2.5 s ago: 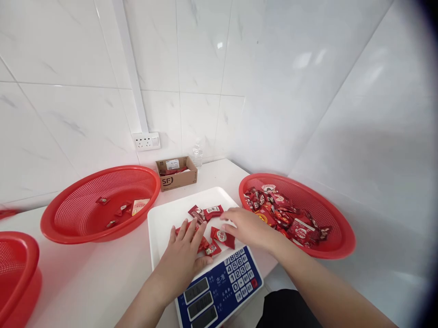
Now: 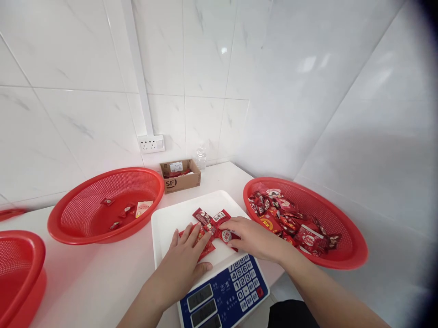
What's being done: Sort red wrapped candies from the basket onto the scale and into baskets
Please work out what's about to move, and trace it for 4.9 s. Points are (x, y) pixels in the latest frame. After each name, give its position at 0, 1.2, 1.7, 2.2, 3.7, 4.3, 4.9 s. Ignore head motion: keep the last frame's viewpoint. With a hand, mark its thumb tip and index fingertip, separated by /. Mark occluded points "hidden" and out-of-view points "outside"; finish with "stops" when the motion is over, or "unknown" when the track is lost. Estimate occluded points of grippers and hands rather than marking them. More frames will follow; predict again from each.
red candy with round white logo: (228, 237) (233, 241) (226, 232) (230, 235) (230, 235) (230, 235) (241, 237)
dark red candy with white label: (220, 218) (220, 218) (220, 218) (212, 221) (218, 218) (218, 218) (224, 212)
orange-red square packet: (207, 247) (206, 245) (207, 246) (203, 246) (208, 242) (212, 243) (186, 231)
left hand: (211, 262)/(212, 233) (211, 258)/(207, 229) (214, 259)/(211, 232) (206, 256)/(200, 228) (215, 261)/(213, 232) (231, 256)/(222, 226) (241, 230)/(225, 209)
right hand: (231, 242)/(217, 228) (235, 248)/(225, 234) (224, 234)/(217, 227) (210, 214)/(203, 213) (273, 226)/(271, 212) (271, 231)/(264, 220) (271, 231)/(264, 220)

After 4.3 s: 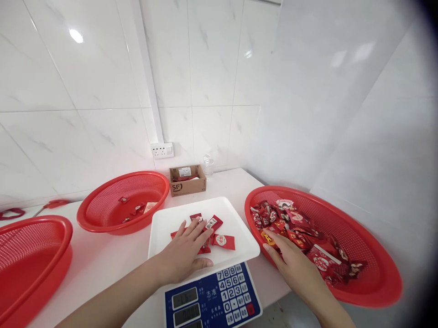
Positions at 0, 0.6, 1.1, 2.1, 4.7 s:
red plastic basket: (31, 264) (31, 264) (31, 264) (31, 264) (53, 325)
red candy with round white logo: (224, 241) (229, 244) (190, 246) stops
dark red candy with white label: (214, 223) (218, 218) (208, 239) stops
dark red patterned candy: (196, 219) (198, 215) (197, 229) (204, 226) (204, 226)
orange-red square packet: (203, 247) (183, 232) (184, 226) (187, 216) (187, 216)
left hand: (215, 261)/(214, 231) (232, 237)/(221, 215) (204, 241)/(212, 218) (155, 215)/(157, 203) (114, 250)/(118, 225)

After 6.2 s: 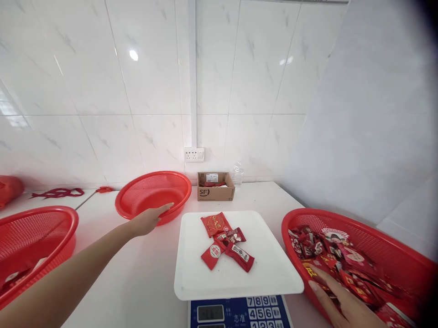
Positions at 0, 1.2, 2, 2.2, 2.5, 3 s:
orange-red square packet: (216, 223) (216, 223) (206, 213) (183, 188) (171, 204) (171, 204)
left hand: (159, 218)/(172, 203) (193, 204)/(193, 195) (203, 214)/(208, 212) (187, 190)/(187, 184) (233, 250)/(236, 227) (240, 255)/(238, 246)

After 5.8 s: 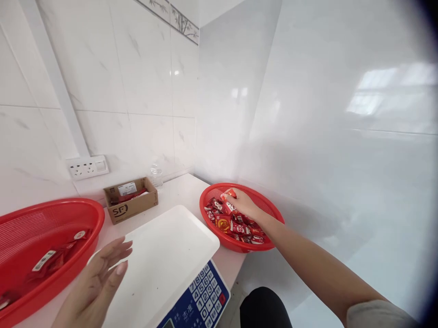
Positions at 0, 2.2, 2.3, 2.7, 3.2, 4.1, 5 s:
slim orange-red candy: (229, 194) (150, 253) stops
red packet with white lettering: (229, 207) (154, 285) (154, 285) (154, 285) (147, 284) (139, 275) (137, 275)
orange-red candy with yellow text: hidden hidden hidden (248, 212) (234, 201) (178, 259) (170, 246)
left hand: (123, 260)/(123, 240) (152, 291)/(159, 272) (151, 291)/(159, 271) (152, 290)/(158, 272) (148, 289)/(151, 271) (145, 270)/(148, 263) (157, 290)/(163, 259)
right hand: (225, 194)/(226, 197) (243, 233)/(244, 228) unknown

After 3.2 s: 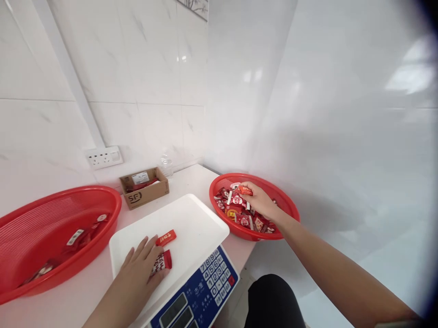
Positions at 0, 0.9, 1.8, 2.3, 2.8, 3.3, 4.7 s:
red packet with white lettering: (162, 262) (154, 254) (153, 254) (152, 254) (157, 247) stops
orange-red candy with yellow text: (245, 190) (186, 243) (179, 232) stops
left hand: (162, 266)/(165, 252) (159, 250)/(161, 244) (171, 268)/(176, 242) (150, 258)/(158, 253) (155, 256)/(157, 240) (151, 252)/(152, 234) (151, 255)/(154, 235)
right hand: (242, 195)/(237, 189) (187, 249)/(177, 246) (186, 239)/(174, 235) (173, 270)/(163, 255) (228, 213)/(223, 208) (255, 229)/(254, 224) (253, 210)/(253, 207)

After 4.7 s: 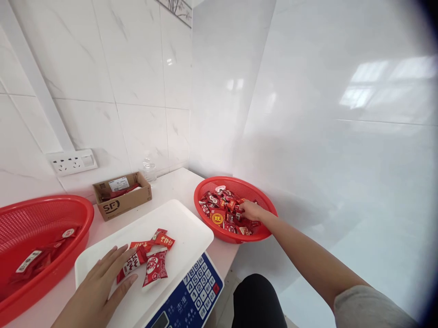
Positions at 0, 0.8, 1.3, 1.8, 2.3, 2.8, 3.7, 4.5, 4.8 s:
red packet with white lettering: (131, 263) (132, 263) (137, 260) (136, 263) (135, 267) hidden hidden (137, 235) (141, 236)
red floral candy packet: (155, 268) (155, 268) (155, 268) (155, 268) (155, 268) (155, 268) (159, 273) (173, 243) (174, 245)
orange-red candy with yellow text: (164, 241) (164, 241) (164, 241) (164, 241) (164, 241) (164, 241) (176, 246) (166, 260) hidden
left hand: (127, 273)/(131, 249) (128, 275)/(133, 250) (134, 276)/(140, 253) (135, 279)/(140, 252) (136, 279)/(143, 253) (151, 282)/(148, 250) (176, 251)/(174, 233) (173, 242)/(163, 221) (182, 243)/(169, 230)
right hand: (236, 213)/(236, 210) (244, 223)/(245, 220) (243, 229)/(244, 228) unknown

